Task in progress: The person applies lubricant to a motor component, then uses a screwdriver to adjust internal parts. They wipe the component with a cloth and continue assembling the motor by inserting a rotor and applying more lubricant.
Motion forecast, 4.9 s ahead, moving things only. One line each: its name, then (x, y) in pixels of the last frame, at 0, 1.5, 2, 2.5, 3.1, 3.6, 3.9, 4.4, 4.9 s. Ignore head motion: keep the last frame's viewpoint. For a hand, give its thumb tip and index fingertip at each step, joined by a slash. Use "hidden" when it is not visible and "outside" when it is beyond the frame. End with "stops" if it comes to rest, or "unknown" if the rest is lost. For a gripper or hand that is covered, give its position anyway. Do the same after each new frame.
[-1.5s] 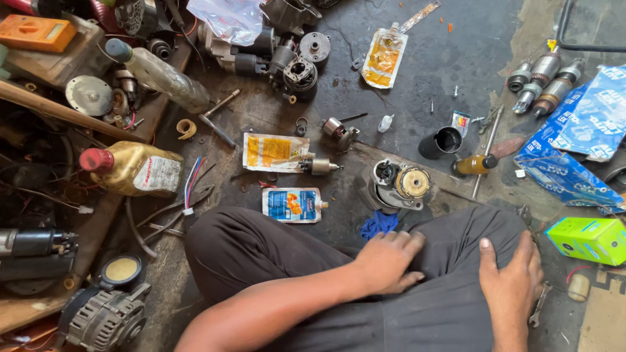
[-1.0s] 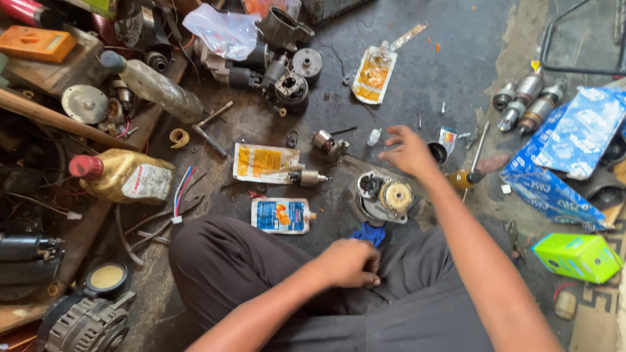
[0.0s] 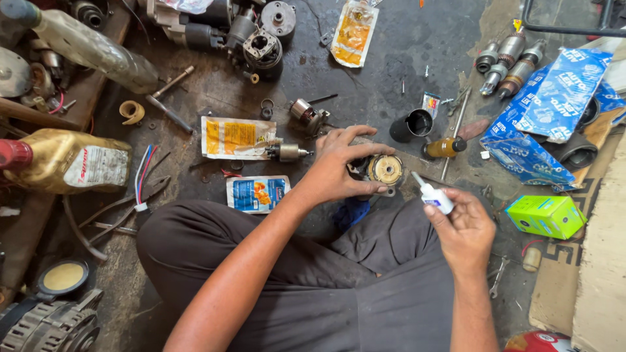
small white nozzle bottle: (434, 198) (432, 191) (436, 191) (435, 187) (438, 188) (422, 169) stops
left hand: (383, 195)/(388, 154) (382, 197)/(388, 152) (382, 197)/(388, 152) (382, 198)/(388, 153) (381, 196)/(385, 150) (380, 194)/(377, 140) stops
right hand: (431, 208)/(445, 191) (428, 198)/(439, 181) (432, 196)/(441, 179) (431, 194)/(441, 177) (432, 192)/(440, 179) (420, 174)/(426, 159) stops

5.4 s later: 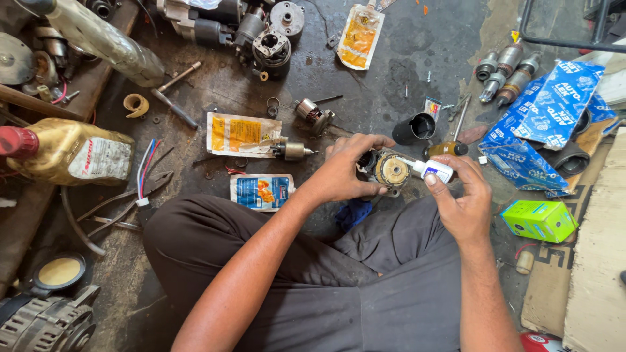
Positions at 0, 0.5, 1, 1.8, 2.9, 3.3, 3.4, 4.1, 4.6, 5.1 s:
small white nozzle bottle: (433, 170) (425, 189) (426, 189) (426, 190) (430, 190) (429, 189) (432, 189) (435, 191) (443, 174) (429, 170)
right hand: (428, 176)/(437, 160) (421, 194)/(429, 179) (421, 195)/(429, 178) (422, 195)/(430, 180) (423, 196)/(433, 181) (424, 195)/(432, 180) (425, 195)/(434, 180) (428, 196)/(435, 180) (438, 179)/(448, 164) (423, 176)/(430, 161)

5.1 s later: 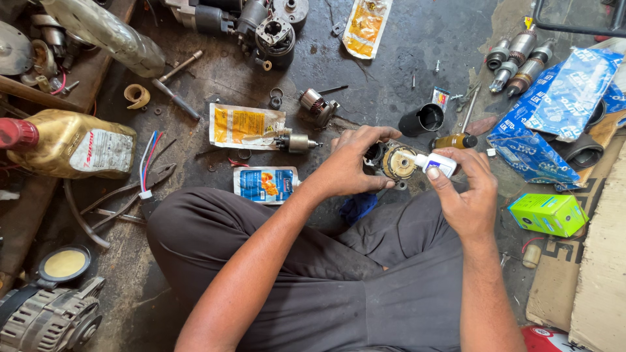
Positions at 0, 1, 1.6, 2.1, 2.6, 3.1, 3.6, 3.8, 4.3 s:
small white nozzle bottle: (436, 164) (453, 165) (450, 178) (451, 184) (445, 187) (446, 183) (432, 180) (431, 177) (432, 168)
right hand: (430, 170)/(437, 155) (449, 171)/(455, 157) (447, 182)/(454, 170) (448, 189)/(456, 175) (439, 192)/(447, 178) (440, 188)/(445, 174) (427, 185)/(435, 171) (426, 181)/(434, 167) (426, 174)/(433, 160)

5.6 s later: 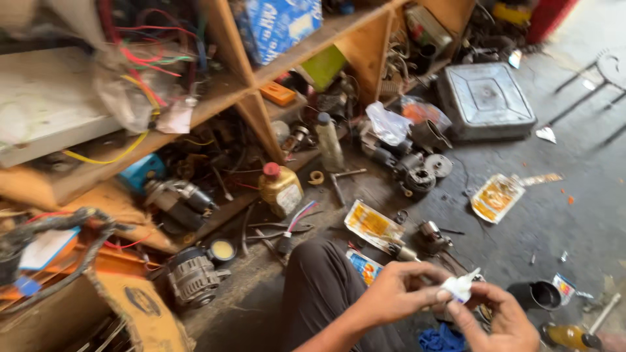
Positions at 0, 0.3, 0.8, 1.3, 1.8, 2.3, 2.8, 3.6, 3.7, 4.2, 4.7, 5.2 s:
small white nozzle bottle: (458, 287) (295, 186) hidden hidden hidden hidden hidden hidden hidden hidden hidden hidden
blue cloth: (441, 339) (441, 339) (441, 339) (429, 321) outside (432, 350) outside outside outside (422, 320) (407, 314) (407, 314)
long steel T-handle socket wrench: (604, 313) (604, 313) (604, 313) (604, 313) (604, 313) (604, 313) (604, 313) (604, 313) (604, 313) (573, 310) (604, 320) (542, 350)
copper-wound rotor with metal end cap: (433, 237) (433, 237) (433, 237) (433, 237) (433, 237) (433, 237) (433, 237) (433, 237) (433, 237) (433, 237) (424, 232) (468, 193)
left hand: (445, 296)/(452, 278) (295, 200)/(286, 197) (235, 86)/(222, 88) (342, 141)/(332, 133) (434, 326)/(449, 336) (443, 309)/(433, 340) outside/(487, 350) (430, 341)/outside (416, 318)/(411, 343) (423, 337)/(414, 318) (425, 223)/(430, 222) (466, 193)/(473, 205)
right hand: (452, 303)/(470, 283) (430, 325)/(438, 309) outside/(435, 350) (402, 339)/(412, 312) outside outside outside outside outside (541, 342)/outside outside outside

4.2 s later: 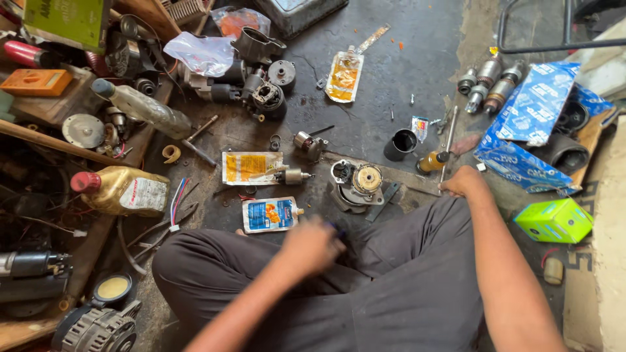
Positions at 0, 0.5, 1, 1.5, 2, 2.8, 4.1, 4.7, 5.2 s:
blue cloth: (335, 233) (322, 236) stops
long steel T-handle socket wrench: (448, 149) (467, 145) (415, 212) (379, 219) (373, 227) (425, 230) hidden (410, 235) (329, 248)
copper-wound rotor with metal end cap: (309, 144) (308, 153) (308, 98) (319, 108) (316, 102) (303, 135) stops
black cylindrical motor casing: (400, 145) (400, 145) (400, 145) (400, 145) (400, 145) (400, 145) hidden (327, 155) (337, 257)
left hand: (338, 249)/(327, 236) (303, 143)/(307, 139) (299, 99)/(316, 106) (305, 123)/(328, 120) (309, 113)/(324, 117) (314, 141)/(292, 135) (410, 143)/(414, 134) (291, 139)/(310, 128) (351, 252)/(341, 219)
right hand: (437, 187)/(452, 190) (475, 174)/(476, 174) (437, 275)/(444, 255) (409, 290)/(407, 263) (398, 281)/(402, 259) (439, 288)/(444, 277) unknown

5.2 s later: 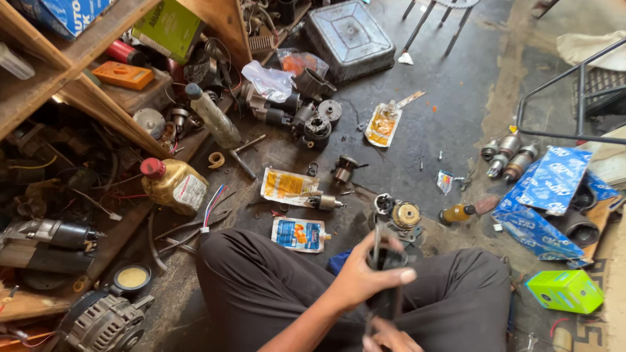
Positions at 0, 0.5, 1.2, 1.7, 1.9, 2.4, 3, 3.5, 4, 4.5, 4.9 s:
long steel T-handle socket wrench: (375, 274) (375, 285) (364, 269) (408, 302) (416, 307) (415, 310) (414, 311) outside stops
copper-wound rotor with metal end cap: (344, 170) (344, 170) (357, 157) (456, 261) (457, 267) (453, 271) (456, 270) (452, 277) (458, 274) (477, 290) (480, 294)
black cylindrical motor casing: (387, 282) (383, 311) (375, 303) (412, 326) (417, 331) (415, 337) (410, 336) (422, 332) (423, 329) (439, 339) (440, 341)
left hand: (410, 276)/(397, 247) (397, 330)/(402, 294) (393, 308)/(395, 283) outside/(431, 317) outside/(438, 319) outside/(445, 312) outside/(412, 308) (416, 312)/(425, 286) (446, 298)/(456, 278) (462, 297)/(477, 284) (463, 302)/(479, 290)
right hand: (376, 335)/(378, 319) (348, 167)/(356, 158) (351, 170)/(357, 150) (444, 284)/(469, 241) (445, 292)/(469, 248) (447, 299)/(463, 253) (447, 294)/(462, 253) (443, 304)/(462, 260) (455, 298)/(466, 258) (484, 303)/(476, 255) (486, 309)/(469, 276)

